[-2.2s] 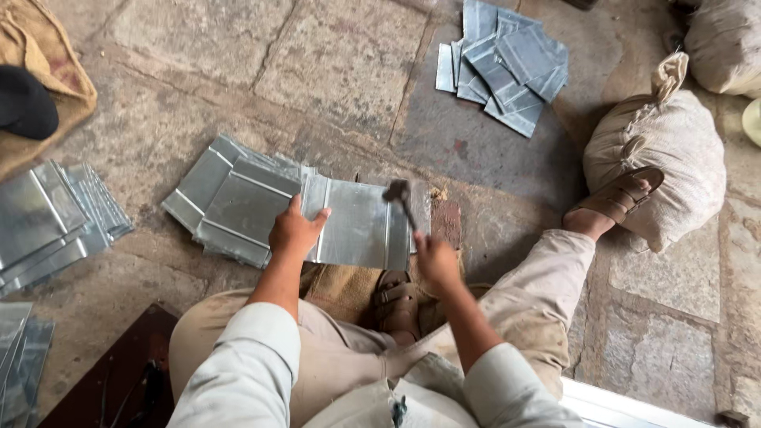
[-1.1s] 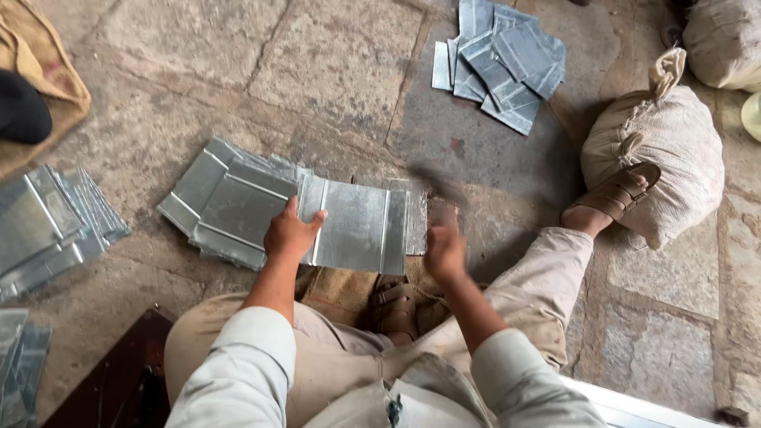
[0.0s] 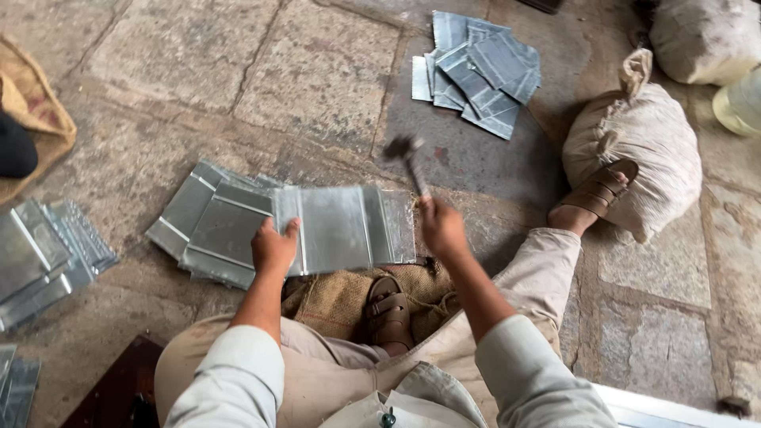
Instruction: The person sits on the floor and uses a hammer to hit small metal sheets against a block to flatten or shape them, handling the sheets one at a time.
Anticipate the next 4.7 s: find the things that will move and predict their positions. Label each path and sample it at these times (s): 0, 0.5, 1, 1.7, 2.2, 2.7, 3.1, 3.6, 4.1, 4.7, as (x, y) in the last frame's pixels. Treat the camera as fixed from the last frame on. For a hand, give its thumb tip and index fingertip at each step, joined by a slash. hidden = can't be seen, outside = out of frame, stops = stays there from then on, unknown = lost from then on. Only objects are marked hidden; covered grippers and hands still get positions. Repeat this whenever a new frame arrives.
hammer: (416, 176) (396, 259) (402, 258) (419, 225) (415, 235) (411, 233) (398, 225) (411, 212) (424, 230) (445, 263)
creased metal sheet: (333, 228) (325, 218) (321, 215) (323, 212) (320, 210) (322, 215) (325, 219) (326, 221) (312, 215) (363, 217)
left hand: (299, 217)/(272, 218) (291, 212)/(273, 219) (289, 211)/(272, 216) (284, 207)/(259, 187) (282, 207)/(259, 186) (285, 207)/(261, 187) (287, 209)/(263, 188) (289, 212)/(267, 190) (282, 228)/(272, 231) (321, 192)/(296, 186)
right hand: (425, 199)/(423, 214) (414, 267)/(418, 276) (415, 274)/(425, 285) (428, 252)/(435, 265) (424, 264)/(432, 274) (416, 249)/(424, 257) (412, 241)/(420, 253) (413, 231)/(420, 238) (426, 242)/(429, 263) (443, 267)/(436, 277)

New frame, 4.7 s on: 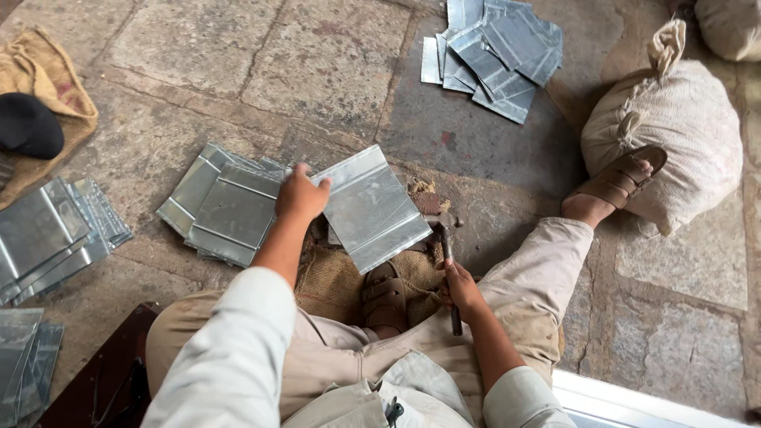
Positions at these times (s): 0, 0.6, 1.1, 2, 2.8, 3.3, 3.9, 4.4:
hammer: (448, 256) (441, 258) (443, 263) (461, 204) (412, 214) (384, 241) (397, 238) (477, 234)
creased metal sheet: (366, 207) (375, 131) (357, 217) (315, 206) (331, 197) (334, 202) (336, 203) (341, 203)
left hand: (324, 181)/(300, 174) (352, 163)/(353, 158) (394, 245)/(386, 235) (280, 206)/(269, 213) (306, 198)/(276, 205) (309, 198)/(279, 205) (311, 198)/(282, 203) (317, 201)/(289, 207)
right hand: (446, 260)/(438, 270) (435, 260)/(437, 275) (442, 260)/(437, 278) (457, 222)/(460, 216) (413, 230)/(414, 226) (395, 246)/(398, 241) (404, 244)/(407, 242) (448, 236)/(442, 223)

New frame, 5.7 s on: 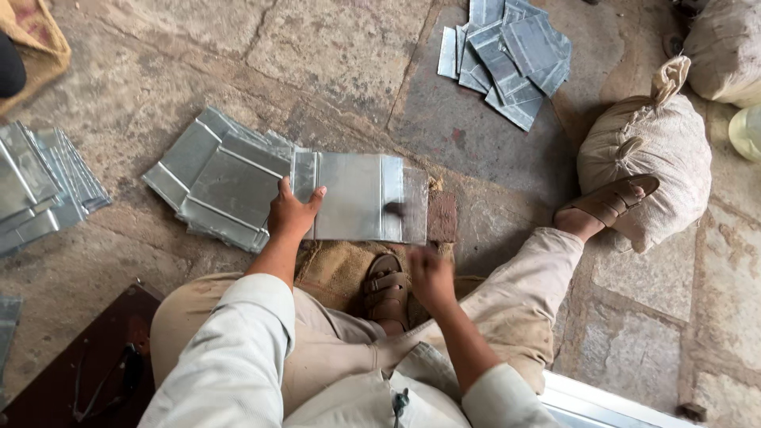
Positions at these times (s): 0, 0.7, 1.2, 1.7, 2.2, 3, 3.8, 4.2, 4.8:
hammer: (413, 232) (414, 231) (438, 228) (590, 250) (588, 192) (492, 240) (420, 207) (557, 228) (549, 218)
creased metal sheet: (347, 196) (348, 196) (352, 198) (351, 205) (352, 204) (350, 207) (348, 211) (350, 214) (354, 216)
right hand: (431, 243)/(429, 240) (427, 242)/(422, 240) (446, 249)/(444, 240) (539, 246)/(529, 224) (548, 230)/(541, 210) (453, 228)/(447, 216) (421, 227)/(422, 230) (517, 244)/(506, 222) (517, 244)/(500, 229)

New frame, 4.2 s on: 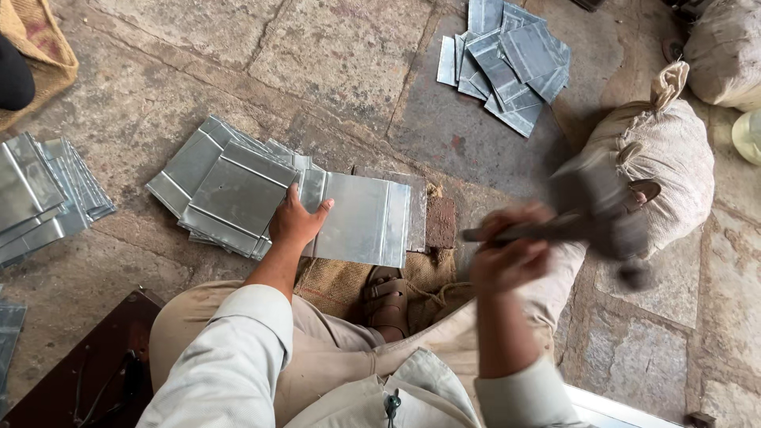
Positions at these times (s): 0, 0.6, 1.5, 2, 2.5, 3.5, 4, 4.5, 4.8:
hammer: (559, 228) (551, 219) (436, 198) (418, 210) (495, 202) (420, 195) (404, 212) (417, 208) (406, 213)
left hand: (332, 203)/(292, 183) (336, 205)/(298, 183) (335, 206)/(295, 178) (333, 208)/(294, 182) (332, 208)/(293, 182) (331, 206)/(290, 184) (329, 201)/(290, 186) (320, 197)/(284, 194) (314, 192)/(283, 194)
right hand: (519, 245)/(508, 224) (519, 245)/(502, 231) (437, 222)/(430, 233) (423, 218)/(418, 222) (473, 218)/(461, 214) (426, 208)/(419, 208) (414, 227)/(415, 227) (422, 227)/(421, 226) (415, 234)/(418, 236)

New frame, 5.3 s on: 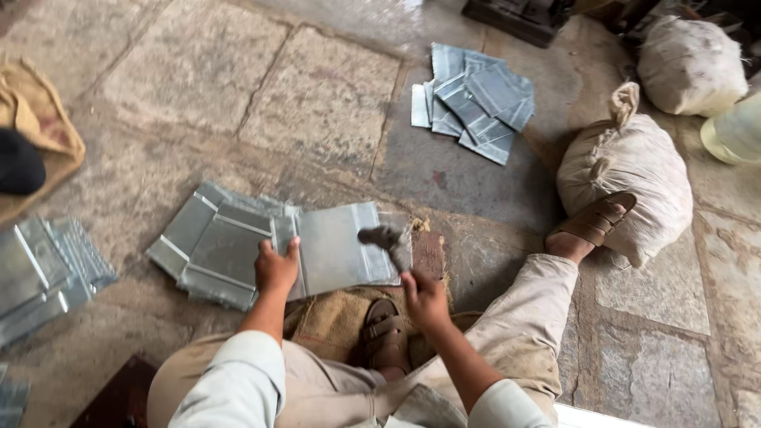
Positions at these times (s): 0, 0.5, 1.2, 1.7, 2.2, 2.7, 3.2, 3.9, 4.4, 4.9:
hammer: (397, 258) (386, 276) (391, 277) (428, 247) (413, 260) (423, 285) (424, 286) (432, 286) (431, 289) (429, 292)
creased metal sheet: (332, 250) (318, 244) (320, 241) (320, 239) (318, 238) (303, 246) (375, 216) (363, 263) (351, 266) (343, 264)
left hand: (296, 239)/(272, 244) (285, 232)/(262, 239) (283, 229)/(262, 237) (282, 229)/(263, 236) (279, 230)/(260, 237) (255, 234)/(248, 231) (379, 231)/(369, 223) (378, 278)/(363, 253) (310, 276)/(291, 256) (315, 258)/(286, 241)
right hand: (402, 270)/(402, 272) (398, 289)/(403, 292) (399, 294)/(404, 293) (432, 268)/(431, 267) (415, 277)/(418, 278) (424, 288)/(414, 304) (424, 292)/(414, 306) (429, 291)/(424, 299) (426, 289)/(420, 297) (421, 294)/(419, 300)

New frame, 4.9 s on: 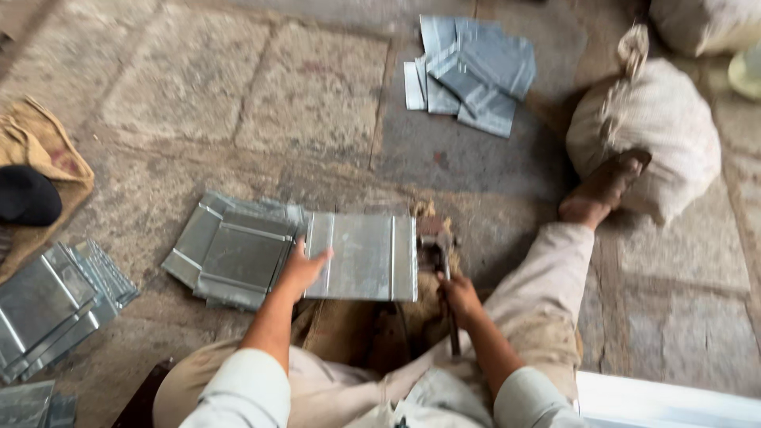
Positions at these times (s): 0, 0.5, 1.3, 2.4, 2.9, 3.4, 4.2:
hammer: (447, 273) (522, 202) (495, 211) (427, 239) (411, 272) (483, 279) (409, 274)
creased metal sheet: (359, 256) (349, 239) (343, 232) (329, 227) (342, 233) (348, 234) (348, 240)
left hand: (330, 253)/(302, 241) (314, 235)/(294, 238) (315, 234)/(285, 227) (308, 234)/(271, 225) (317, 234)/(285, 222) (323, 236)/(286, 224) (325, 237)/(290, 226)
right hand: (439, 276)/(438, 282) (506, 231)/(504, 227) (471, 243)/(471, 243) (430, 261)/(433, 270) (420, 277)/(427, 292) (457, 294)/(451, 286) (417, 275)/(421, 284)

